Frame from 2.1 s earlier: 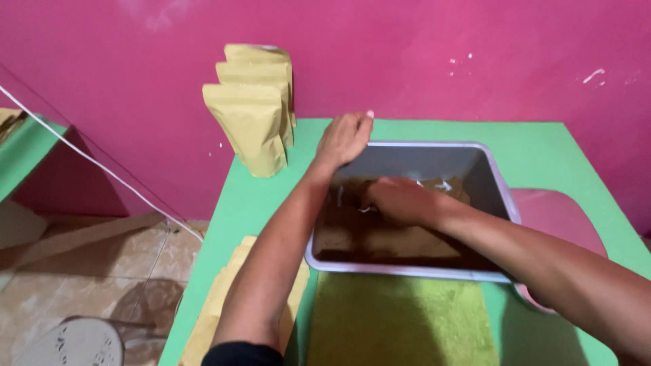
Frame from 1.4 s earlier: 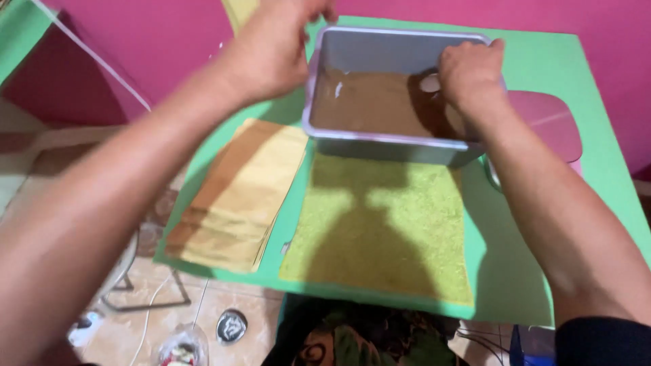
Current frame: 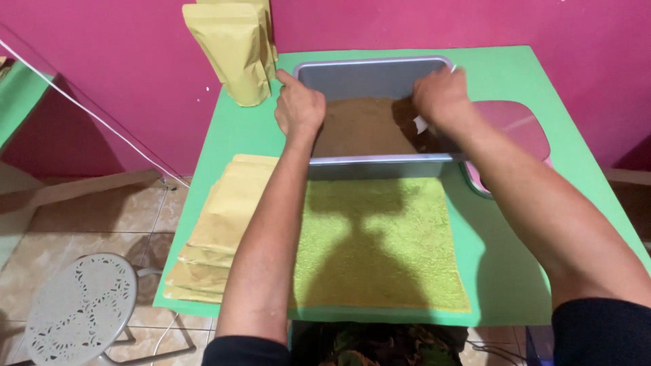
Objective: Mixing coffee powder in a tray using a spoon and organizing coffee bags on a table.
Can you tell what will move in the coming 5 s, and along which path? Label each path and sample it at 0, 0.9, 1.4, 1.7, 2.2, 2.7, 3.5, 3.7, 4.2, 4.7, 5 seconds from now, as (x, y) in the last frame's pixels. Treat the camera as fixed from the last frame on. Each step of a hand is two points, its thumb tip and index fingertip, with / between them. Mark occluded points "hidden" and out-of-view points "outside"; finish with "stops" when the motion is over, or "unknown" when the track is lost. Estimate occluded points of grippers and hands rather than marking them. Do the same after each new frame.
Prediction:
grey plastic tray: (374, 115) (385, 114) (386, 117) (383, 117) (381, 123) stops
white plastic spoon: (422, 121) (340, 126) (354, 134) (380, 135) (420, 136) (404, 128) (385, 92) (382, 115) (378, 118) (383, 123) (444, 79)
left hand: (304, 97)/(284, 79) (300, 78)/(281, 68) (309, 81)/(287, 70) (310, 76)/(286, 72) (343, 60)/(332, 67) (337, 55)/(331, 71) (342, 57)/(335, 70) stops
right hand: (422, 111)/(422, 102) (340, 127)/(341, 131) (356, 131)/(359, 130) (408, 98)/(411, 104) (416, 124)/(416, 123) (410, 112)/(411, 121) (398, 75)/(400, 85) (391, 106)/(394, 112) (391, 106)/(393, 113) (398, 99)/(398, 109) (421, 102)/(424, 106)

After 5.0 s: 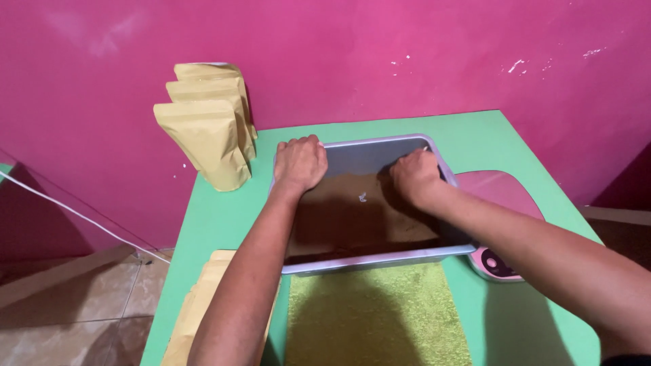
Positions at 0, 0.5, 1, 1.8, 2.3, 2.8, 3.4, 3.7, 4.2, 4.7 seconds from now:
white plastic spoon: (424, 150) (417, 168) (396, 201) (393, 178) (370, 195) (400, 197) (402, 189) (393, 185) (380, 181) (374, 182)
right hand: (404, 174)/(407, 176) (402, 186)/(402, 192) (394, 175)/(395, 183) (401, 158)/(401, 162) (376, 179)/(376, 184) (403, 175)/(403, 181) (410, 165)/(407, 173) (396, 162)/(397, 167) (387, 167)/(389, 170) (382, 163)/(383, 170)

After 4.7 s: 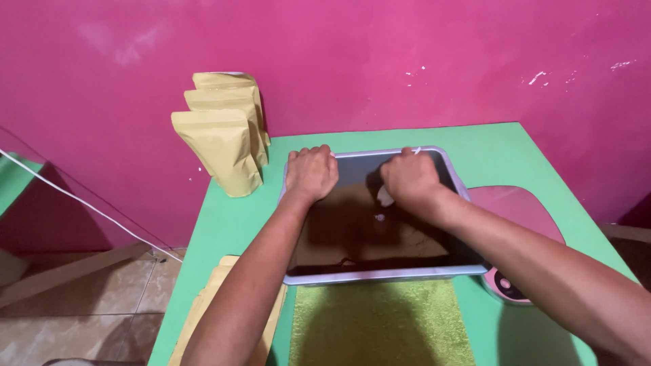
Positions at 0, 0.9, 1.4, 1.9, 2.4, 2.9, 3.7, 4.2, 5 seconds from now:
white plastic spoon: (387, 193) (370, 220) (348, 208) (352, 208) (338, 238) (326, 243) (358, 176) (337, 250) (425, 165)
left hand: (333, 157)/(326, 163) (332, 156)/(327, 163) (316, 151)/(311, 152) (312, 146)/(308, 145) (309, 137)/(312, 148) (307, 146)/(305, 134) (308, 141)/(296, 126) (312, 143)/(303, 128) (314, 143)/(310, 137)
right hand: (395, 174)/(396, 181) (375, 197)/(375, 205) (361, 202)/(356, 205) (359, 202)/(359, 208) (348, 223)/(352, 229) (333, 224)/(339, 234) (343, 203)/(343, 211) (349, 240)/(352, 240) (417, 193)/(420, 200)

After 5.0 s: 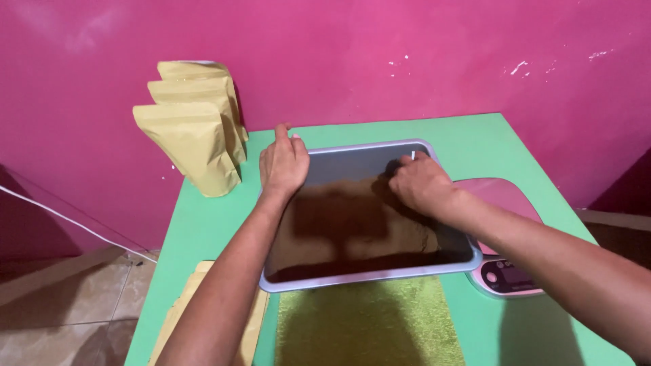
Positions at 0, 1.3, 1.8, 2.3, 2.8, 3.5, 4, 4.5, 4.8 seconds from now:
white plastic spoon: (413, 158) (391, 209) (391, 207) (390, 211) (416, 157) (369, 181) (426, 132) (402, 154) (407, 148)
right hand: (405, 186)/(408, 194) (394, 183)/(397, 192) (389, 178)/(389, 187) (386, 187)/(389, 194) (394, 174)/(396, 182) (380, 159)/(382, 172) (408, 157)/(412, 167) (395, 176)/(399, 177) (398, 173)/(404, 175)

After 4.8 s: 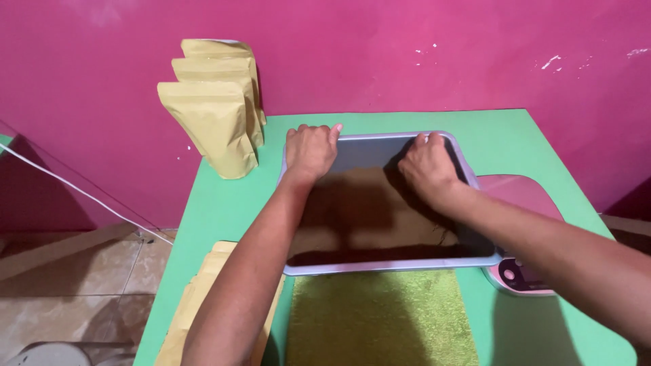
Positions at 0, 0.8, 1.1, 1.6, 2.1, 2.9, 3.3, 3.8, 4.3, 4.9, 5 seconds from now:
white plastic spoon: (425, 140) (386, 150) (420, 157) (408, 204) (427, 203) (384, 197) (409, 239) (339, 226) (343, 201) (372, 185) (408, 189)
right hand: (415, 165)/(420, 168) (365, 183)/(368, 185) (404, 184)/(406, 193) (416, 188)/(416, 190) (417, 170)/(420, 182) (381, 189)/(386, 184) (405, 205)/(405, 211) (352, 214)/(356, 217) (350, 182)/(357, 183) (383, 168)/(386, 173) (410, 161)/(411, 174)

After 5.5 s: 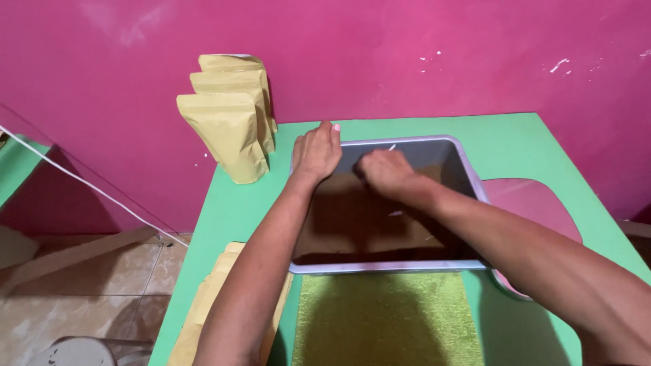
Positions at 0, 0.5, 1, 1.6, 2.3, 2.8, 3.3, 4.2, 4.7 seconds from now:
white plastic spoon: (391, 149) (360, 193) (429, 151) (368, 203) (410, 206) (390, 197) (397, 229) (400, 201) (451, 159)
right hand: (366, 172)/(367, 181) (355, 193)/(357, 200) (405, 173)/(406, 182) (372, 192)/(378, 198) (416, 181)/(416, 189) (402, 186)/(404, 191) (421, 215)/(417, 218) (417, 178)/(413, 189) (428, 182)/(430, 196)

